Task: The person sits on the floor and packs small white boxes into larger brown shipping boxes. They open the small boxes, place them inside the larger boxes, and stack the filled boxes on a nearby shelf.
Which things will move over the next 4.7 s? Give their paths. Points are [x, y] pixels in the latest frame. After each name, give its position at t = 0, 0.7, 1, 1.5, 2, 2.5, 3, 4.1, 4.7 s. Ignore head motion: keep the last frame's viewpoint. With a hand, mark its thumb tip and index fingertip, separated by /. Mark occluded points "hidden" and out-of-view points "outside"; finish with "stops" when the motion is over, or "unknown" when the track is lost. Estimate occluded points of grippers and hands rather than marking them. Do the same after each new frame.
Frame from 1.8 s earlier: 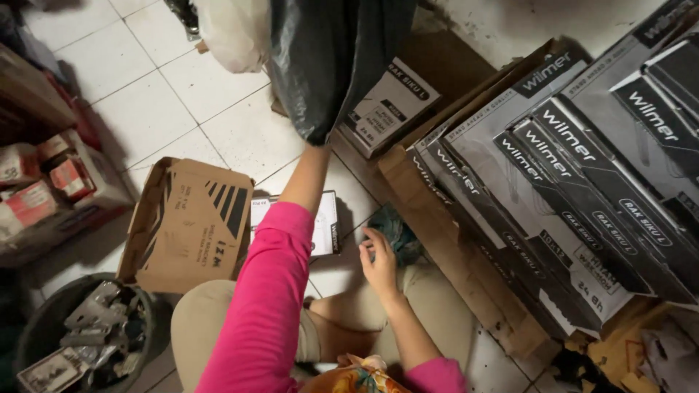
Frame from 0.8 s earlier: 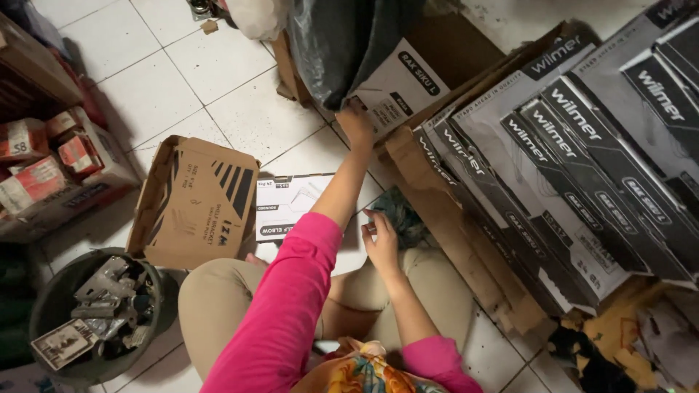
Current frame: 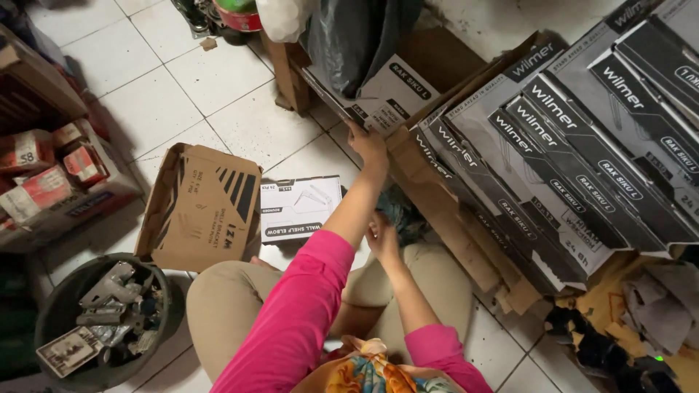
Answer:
large white Wall Shelf Elbow box: [668, 57] [668, 57] [668, 57] outside outside outside [570, 137] [389, 100] [394, 90]
left hand: [369, 131]/[345, 121] [373, 129]/[344, 114] [375, 137]/[353, 116] [610, 61]/[609, 33] [660, 67]/[595, 53] [688, 128]/[603, 101] [492, 137]/[451, 108] [325, 76]/[298, 74] [351, 99]/[332, 91]
right hand: [367, 225]/[366, 209] [366, 224]/[365, 212] [540, 219]/[536, 220] outside outside outside [574, 209]/[600, 185] [377, 170]/[388, 141] [417, 188]/[428, 166]

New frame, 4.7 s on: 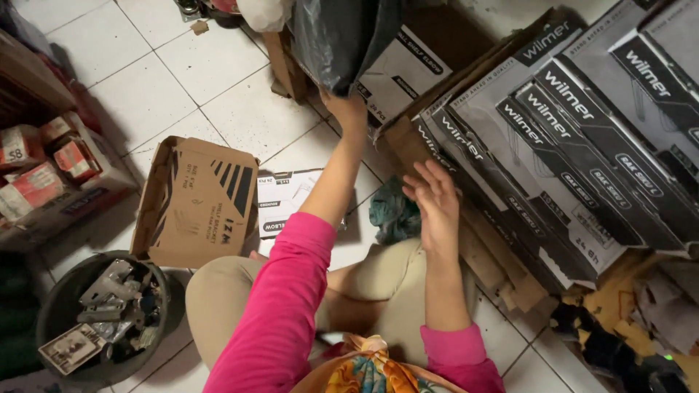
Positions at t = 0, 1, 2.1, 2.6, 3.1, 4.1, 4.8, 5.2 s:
large white Wall Shelf Elbow box: [395, 76] [347, 99] stops
white and black Rak Siku L box: [666, 74] outside [543, 154] [362, 86] [387, 69] [392, 75] [381, 75] [381, 75]
small white Wall Shelf Elbow box: [289, 201] [289, 201] [289, 201] [289, 201] [289, 201] [289, 201] [303, 197] [307, 191]
left hand: [349, 87]/[329, 78] [644, 50]/[599, 28] [428, 147]/[390, 118] [284, 68]/[269, 74] [337, 59]/[301, 55] [346, 68]/[313, 58] [269, 185]/[255, 183] [279, 187]/[269, 197]
right hand: [418, 187]/[430, 163] outside [559, 246]/[585, 228] [390, 117]/[417, 116] [379, 169]/[382, 157] [355, 210]/[354, 205] [341, 203]/[352, 197] [338, 203]/[352, 196]

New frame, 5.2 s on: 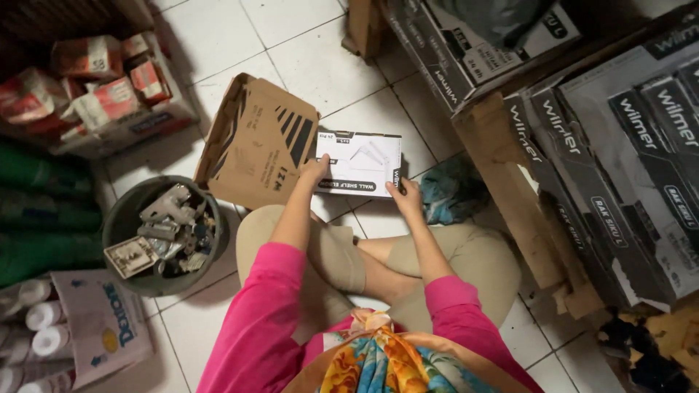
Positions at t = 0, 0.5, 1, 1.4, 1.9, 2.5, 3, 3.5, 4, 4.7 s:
small white Wall Shelf Elbow box: [359, 164] [360, 159] [373, 158] [382, 149] [353, 145] [336, 156] [342, 156] [354, 150] [371, 153] [485, 95]
teal cloth rag: [452, 190] [452, 190] [452, 190] [452, 190] [450, 194] [358, 124] [371, 139] [444, 184] stops
left hand: [328, 154]/[314, 162] [333, 150]/[313, 160] [341, 142]/[326, 148] [307, 135]/[335, 132] [317, 151]/[313, 140] [287, 133]/[307, 151] [321, 146]/[308, 158] [328, 144]/[318, 148] [335, 141]/[332, 137] [332, 150]/[330, 153]
right hand: [387, 182]/[401, 177] [390, 178]/[403, 177] [408, 179]/[418, 171] [424, 179]/[436, 172] [426, 167]/[438, 162] [348, 161]/[347, 147] [392, 162]/[388, 147] [393, 173]/[399, 167] [403, 176]/[408, 167] [515, 155]/[516, 145]

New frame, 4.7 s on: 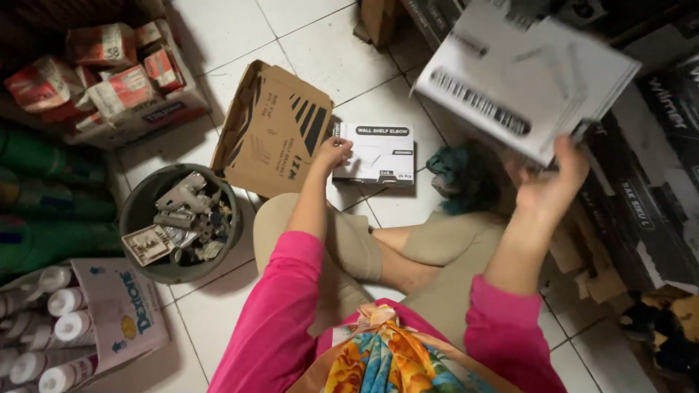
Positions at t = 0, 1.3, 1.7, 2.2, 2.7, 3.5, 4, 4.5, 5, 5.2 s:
small white Wall Shelf Elbow box: [526, 79] [560, 6] [562, 3] [539, 30] [528, 39] [529, 16] stops
teal cloth rag: [464, 177] [464, 177] [464, 177] [464, 177] [464, 177] [464, 177] [464, 177] [454, 168] [402, 150] [383, 151]
left hand: [352, 143]/[349, 146] [364, 150]/[361, 151] [365, 147]/[363, 148] [512, 39]/outside [513, 38]/outside [345, 145]/[327, 153] [347, 144]/[326, 156] [331, 138]/[325, 155] [318, 135]/[327, 154] [316, 132]/[326, 152]
right hand: [558, 140]/[555, 131] [519, 34]/[546, 33] [529, 25]/[564, 39] outside outside [399, 164]/[412, 163] [402, 164]/[410, 171] [437, 168]/[443, 160] [356, 151]/[368, 137] [339, 168]/[340, 153]

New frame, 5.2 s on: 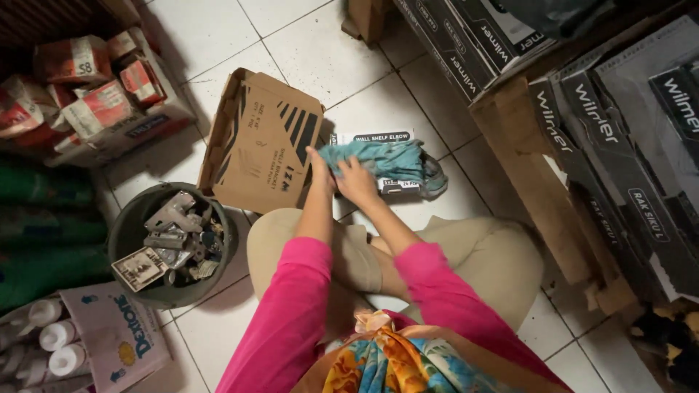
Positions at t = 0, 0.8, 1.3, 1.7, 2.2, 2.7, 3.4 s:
small white Wall Shelf Elbow box: [374, 164] [375, 160] [381, 154] [394, 155] [494, 211] outside outside
teal cloth rag: [388, 162] [450, 169] stops
left hand: [316, 141]/[327, 159] [334, 144]/[330, 165] [364, 154]/[340, 155] [374, 155]/[350, 160] [436, 240]/[380, 177] outside outside
right hand: [342, 178]/[342, 162] [399, 166]/[410, 169] [411, 165]/[416, 172] [437, 169]/[441, 158] [561, 233]/[570, 217] outside outside

